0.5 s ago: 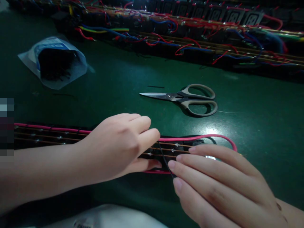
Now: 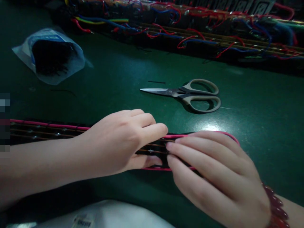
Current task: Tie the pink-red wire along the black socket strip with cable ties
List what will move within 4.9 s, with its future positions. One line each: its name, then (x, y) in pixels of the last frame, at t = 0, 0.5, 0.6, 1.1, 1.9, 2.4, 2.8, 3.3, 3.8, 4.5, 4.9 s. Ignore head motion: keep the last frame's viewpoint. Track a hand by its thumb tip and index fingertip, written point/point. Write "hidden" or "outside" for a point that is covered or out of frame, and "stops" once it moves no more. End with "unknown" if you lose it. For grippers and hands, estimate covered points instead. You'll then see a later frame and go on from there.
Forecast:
black cable tie: (166, 145) (166, 139) (166, 138) (166, 133) hidden hidden hidden hidden hidden hidden hidden
black socket strip with pink-red wire: (107, 142) (108, 142) (108, 143) (107, 143) (108, 143) (107, 143) (97, 144) (98, 143) (104, 143) stops
left hand: (154, 153)/(156, 139) (155, 156)/(159, 142) (157, 155)/(161, 140) (149, 135)/(169, 124) (155, 143)/(170, 142) (155, 144)/(171, 146) (155, 143)/(173, 140) (154, 144)/(172, 142) (155, 147)/(171, 146) (154, 148)/(171, 143) (155, 147)/(171, 143)
right hand: (175, 159)/(165, 162) (174, 153)/(166, 152) (173, 153)/(165, 152) (171, 152)/(165, 149) (175, 148)/(170, 143) (177, 147)/(170, 144) (178, 147)/(170, 143) (177, 145)/(170, 145) (174, 147)/(170, 145) stops

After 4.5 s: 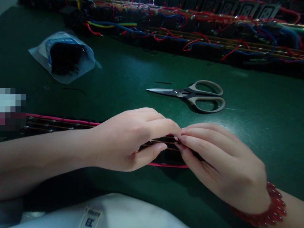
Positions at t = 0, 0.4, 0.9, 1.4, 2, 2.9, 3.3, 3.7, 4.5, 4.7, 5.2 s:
left hand: (162, 144)/(178, 140) (162, 143)/(178, 139) (162, 142)/(177, 138) (161, 144)/(178, 141) (161, 143)/(178, 142) (160, 146)/(182, 148) (159, 146)/(181, 148) (161, 143)/(179, 144) (158, 139)/(176, 133) (158, 139)/(175, 133) (159, 139)/(173, 132)

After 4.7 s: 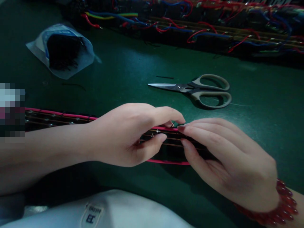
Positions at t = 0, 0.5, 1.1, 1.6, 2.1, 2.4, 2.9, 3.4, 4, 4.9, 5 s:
black cable tie: (181, 125) (178, 125) (177, 127) (175, 126) (174, 128) hidden hidden hidden hidden hidden hidden
left hand: (161, 136)/(179, 129) (162, 135)/(176, 128) (162, 134)/(175, 131) (164, 134)/(178, 133) (164, 132)/(177, 134) (164, 133)/(176, 135) (164, 133)/(177, 133) (162, 135)/(181, 135) (163, 134)/(180, 135) (173, 136)/(175, 135) (174, 134)/(176, 134)
right hand: (184, 139)/(180, 134) (185, 139)/(179, 133) (184, 140)/(178, 135) (184, 141)/(177, 137) (184, 140)/(175, 138) (183, 142)/(175, 139) (184, 143)/(177, 140) (186, 136)/(183, 134) (189, 135)/(186, 136) (191, 136)/(185, 135) (192, 136)/(186, 136)

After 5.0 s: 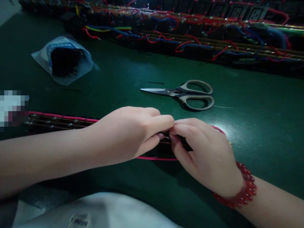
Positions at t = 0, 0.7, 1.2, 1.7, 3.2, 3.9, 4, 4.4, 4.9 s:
left hand: (159, 133)/(162, 133) (164, 119)/(161, 123) (162, 115)/(160, 119) (159, 117)/(159, 119) (161, 117)/(160, 121) (157, 117)/(158, 120) (158, 116)/(158, 119) (163, 123)/(162, 124) (160, 126)/(160, 127)
right hand: (174, 134)/(169, 134) (170, 137)/(163, 129) (158, 145)/(166, 131) (156, 148)/(165, 132) (157, 148)/(162, 124) (156, 149)/(162, 127) (156, 149)/(161, 128) (157, 146)/(161, 132) (158, 146)/(161, 131)

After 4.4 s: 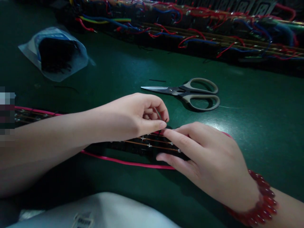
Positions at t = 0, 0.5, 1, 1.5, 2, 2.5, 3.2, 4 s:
black cable tie: (164, 127) (163, 123) (160, 122) (164, 118) (166, 118) (168, 120) (163, 117) (164, 115)
left hand: (167, 125)/(165, 126) (163, 128)/(163, 129) (163, 121)/(160, 124) (163, 125)/(163, 124) (162, 124)/(162, 128) (162, 124)/(163, 127) (160, 118)/(161, 122) (165, 123)/(161, 130)

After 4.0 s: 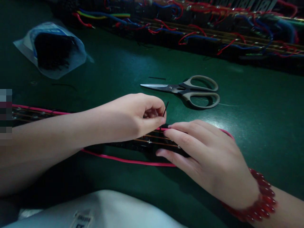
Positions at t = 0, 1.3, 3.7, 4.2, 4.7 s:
black cable tie: (164, 113) (165, 113) (155, 106) stops
left hand: (166, 120)/(161, 128) (163, 121)/(160, 129) (89, 74)/(86, 69) (95, 63)/(89, 58) unknown

